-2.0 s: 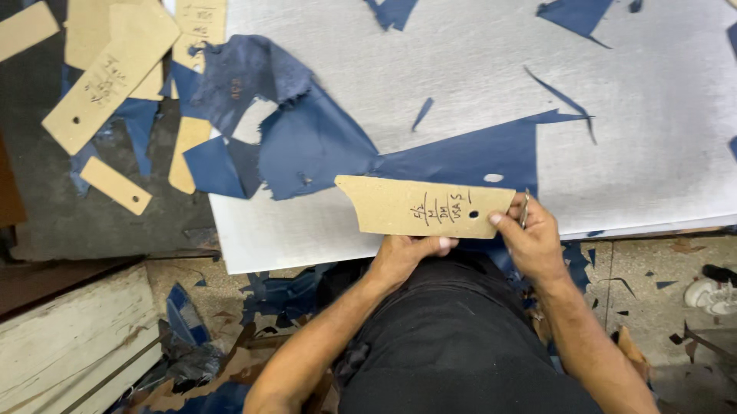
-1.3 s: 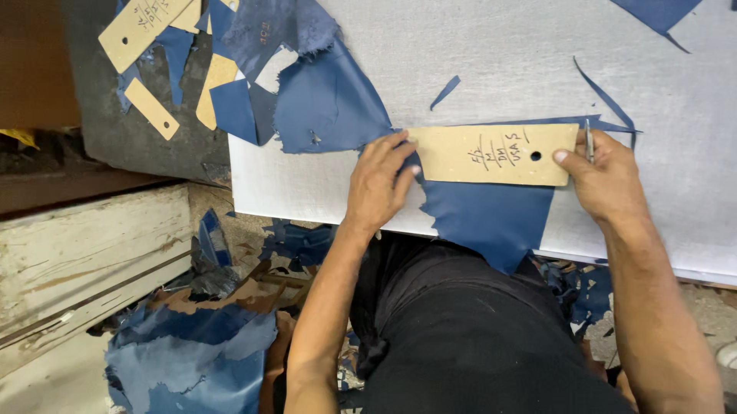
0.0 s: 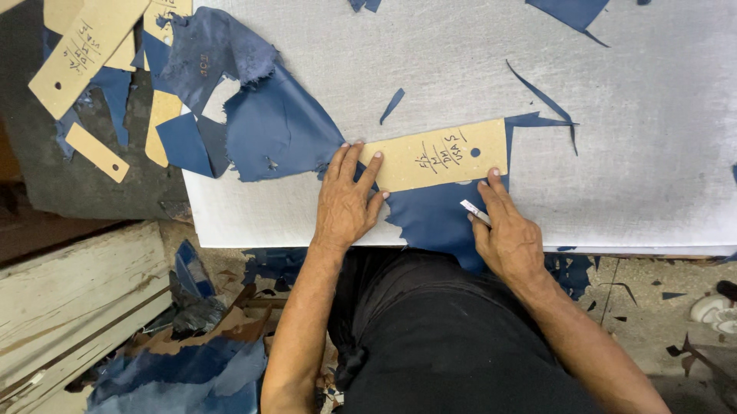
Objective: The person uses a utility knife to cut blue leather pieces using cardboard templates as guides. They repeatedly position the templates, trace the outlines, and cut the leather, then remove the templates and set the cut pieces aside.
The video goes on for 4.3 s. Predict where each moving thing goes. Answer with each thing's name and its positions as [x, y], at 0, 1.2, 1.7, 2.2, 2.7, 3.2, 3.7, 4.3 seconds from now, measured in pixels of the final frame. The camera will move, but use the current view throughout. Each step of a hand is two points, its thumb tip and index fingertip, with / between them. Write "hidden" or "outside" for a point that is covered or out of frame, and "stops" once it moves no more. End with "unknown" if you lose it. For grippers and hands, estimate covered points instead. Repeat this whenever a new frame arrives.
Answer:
wide labelled cardboard template: [435, 155] [437, 152] [449, 148] [462, 154] [195, 147] [84, 95] stops
narrow rounded yellow template: [162, 127] [162, 127] [162, 127] [162, 127] [162, 127] [157, 116] [109, 138] [447, 146]
utility knife: [476, 212] [513, 203] [534, 196] [532, 205] [569, 158] [564, 159] [558, 159] [555, 159]
left hand: [386, 194]/[378, 155] [386, 196]/[379, 156] [379, 193]/[370, 166] [400, 176]/[388, 156] [204, 214]/[211, 203] [150, 133]/[133, 125] [113, 165]/[111, 156] [457, 188]/[451, 153]
right hand: [474, 220]/[484, 188] [493, 204]/[495, 198] [514, 194]/[512, 187] [517, 200]/[520, 192] [546, 175]/[547, 171] [567, 184]/[565, 182] [560, 155]/[561, 152] [550, 167]/[562, 153]

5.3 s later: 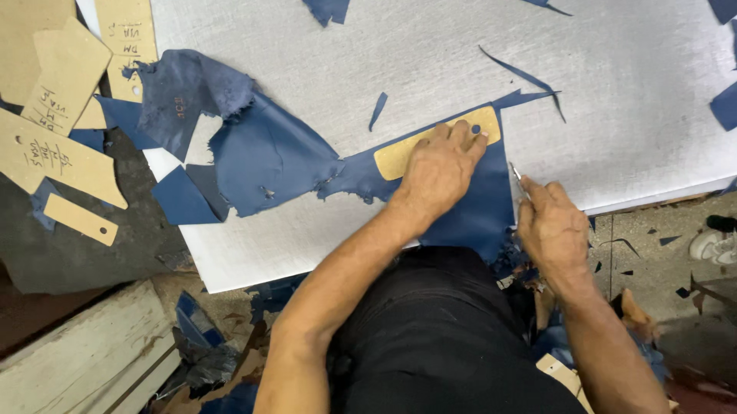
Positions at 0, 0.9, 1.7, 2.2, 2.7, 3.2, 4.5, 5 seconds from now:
narrow rounded yellow template: [438, 143] [449, 144] [436, 143] [432, 141] [434, 147] [436, 148] [315, 59] [315, 59]
utility knife: [518, 179] [401, 217] [483, 154] [483, 155] [416, 178] [410, 177] outside [550, 158]
large ragged blue leather piece: [470, 201] [470, 201] [470, 201] [470, 201] [470, 201] [470, 201] [470, 201] [456, 183]
jagged blue leather scrap: outside outside outside outside outside outside outside [538, 141]
left hand: [465, 159]/[475, 136] [433, 142]/[447, 136] [392, 147]/[422, 124] [386, 173]/[382, 156] [389, 151]/[420, 137] [385, 167]/[429, 142] [442, 38]/[438, 28] [399, 149]/[402, 143]
right hand: [525, 199]/[525, 177] [408, 229]/[403, 210] [481, 156]/[482, 136] [481, 149]/[480, 133] [442, 181]/[423, 170] [443, 172]/[419, 160] outside [582, 138]/[574, 140]

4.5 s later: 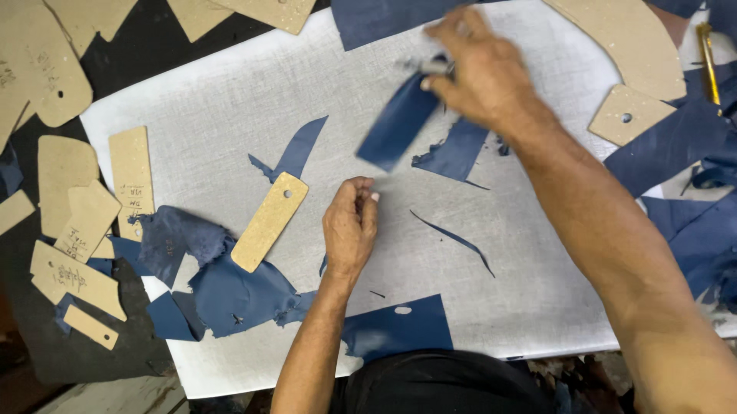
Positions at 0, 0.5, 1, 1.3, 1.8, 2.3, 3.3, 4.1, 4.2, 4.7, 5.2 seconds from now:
narrow rounded yellow template: [269, 222] [269, 222] [269, 222] [269, 222] [269, 222] [269, 222] [269, 222] [276, 219] [287, 225] [387, 285] [379, 305]
utility knife: [435, 69] [494, 285] [450, 304] [461, 295] [537, 335] [524, 365] [557, 286] [549, 321] [543, 311] [548, 313] [524, 310]
large ragged blue leather piece: [397, 329] [399, 312] [411, 310] [420, 310] [380, 275] [413, 290] [437, 283] [465, 277] [467, 274] [475, 280] [506, 288]
jagged blue leather scrap: [455, 152] [476, 274] hidden hidden hidden hidden hidden hidden hidden hidden hidden
left hand: [373, 202]/[371, 191] [344, 285]/[348, 278] [370, 304]/[358, 295] [374, 304]/[365, 297] [331, 273]/[319, 266] [370, 281]/[364, 257] [418, 343]/[425, 290] [277, 243]/[255, 214] [284, 249]/[266, 220] [360, 302]/[360, 276] [408, 354]/[388, 300]
right hand: [428, 91]/[430, 56] [519, 271]/[516, 269] [444, 304]/[459, 295] [446, 285]/[456, 290] [520, 325]/[528, 320] [502, 353]/[509, 352] [558, 292]/[563, 284] [533, 315]/[549, 324] [531, 307]/[542, 318] [531, 303]/[537, 310] [519, 315]/[531, 306]

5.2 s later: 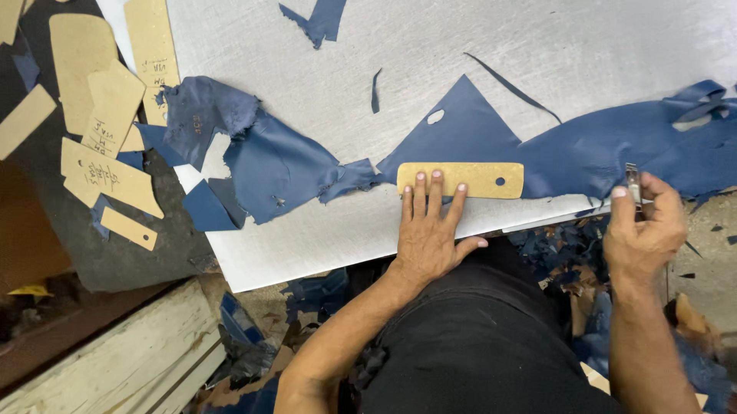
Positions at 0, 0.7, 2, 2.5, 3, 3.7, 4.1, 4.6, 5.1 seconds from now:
narrow rounded yellow template: [461, 181] [464, 166] [491, 171] [501, 177] [495, 178] [500, 173] [498, 170] [493, 165] [479, 131]
utility knife: [633, 187] [541, 165] [560, 171] [529, 249] [424, 220] [539, 211] [476, 191] [516, 187] [554, 182]
left hand: [487, 241]/[463, 185] [491, 233]/[469, 177] [527, 216]/[538, 160] [500, 172]/[517, 167] [487, 165]/[517, 165] [473, 167]/[512, 161] [472, 166]/[513, 158] [453, 166]/[502, 155] [430, 157]/[461, 128]
right hand: [626, 193]/[642, 182] [550, 177]/[550, 161] [560, 186]/[567, 175] [520, 263]/[529, 253] [419, 224]/[425, 218] [538, 211]/[549, 193] [498, 203]/[484, 190] [470, 204]/[455, 183] [574, 199]/[575, 180]

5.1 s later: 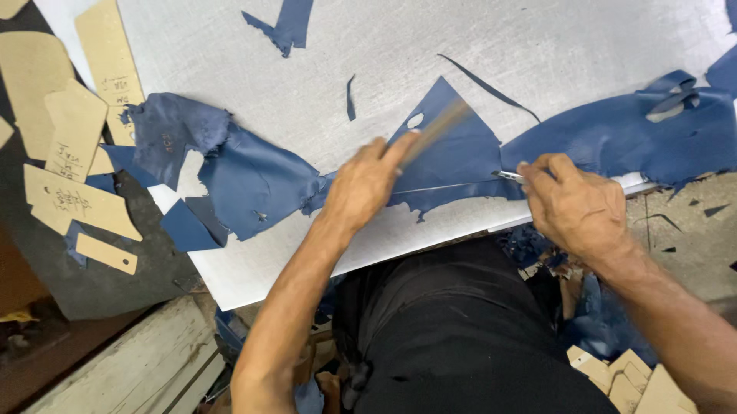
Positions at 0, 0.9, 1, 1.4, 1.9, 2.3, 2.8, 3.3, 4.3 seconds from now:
narrow rounded yellow template: [431, 133] [281, 104] stops
utility knife: [511, 176] outside outside outside outside [728, 122] [725, 155] [687, 148] [617, 135]
large ragged blue leather piece: [587, 136] [587, 136] [587, 136] [590, 134] [592, 131] [595, 128] [591, 155] [662, 135] [494, 166]
rectangular blue leather cutout: [449, 168] outside outside outside outside hidden hidden hidden hidden
thin ragged blue leather strip: hidden [418, 171] [418, 170] [418, 164] [419, 157] [419, 152] [284, 255] [311, 271] [311, 271]
curved V-shaped blue leather scrap: [288, 25] [288, 25] [288, 25] [288, 25] outside outside stops
left hand: [385, 166]/[411, 133] outside outside outside outside [363, 121]/[356, 113] [363, 266]/[352, 262] [549, 139]/[541, 131] [409, 176]/[385, 174]
right hand: [532, 190]/[530, 171] outside outside outside outside [712, 99]/[725, 90] [691, 157]/[723, 137] [709, 139]/[718, 135] [596, 149]/[617, 157]

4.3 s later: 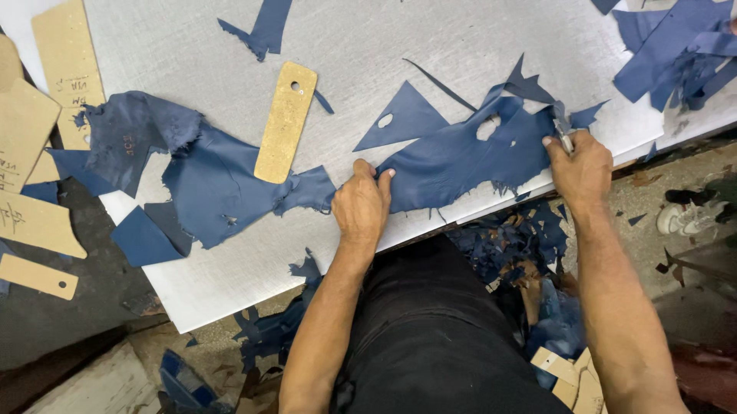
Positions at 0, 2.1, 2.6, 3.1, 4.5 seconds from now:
narrow rounded yellow template: [286, 122] [291, 117] [287, 115] [430, 169] [434, 175]
utility knife: [562, 131] hidden [584, 157] [594, 147] [516, 156]
large ragged blue leather piece: [466, 159] [420, 205] [463, 175] [502, 155] [497, 150]
left hand: [391, 175]/[369, 176] [296, 170]/[263, 148] [308, 168]/[288, 144] [444, 226]/[422, 179] [460, 211]/[447, 175]

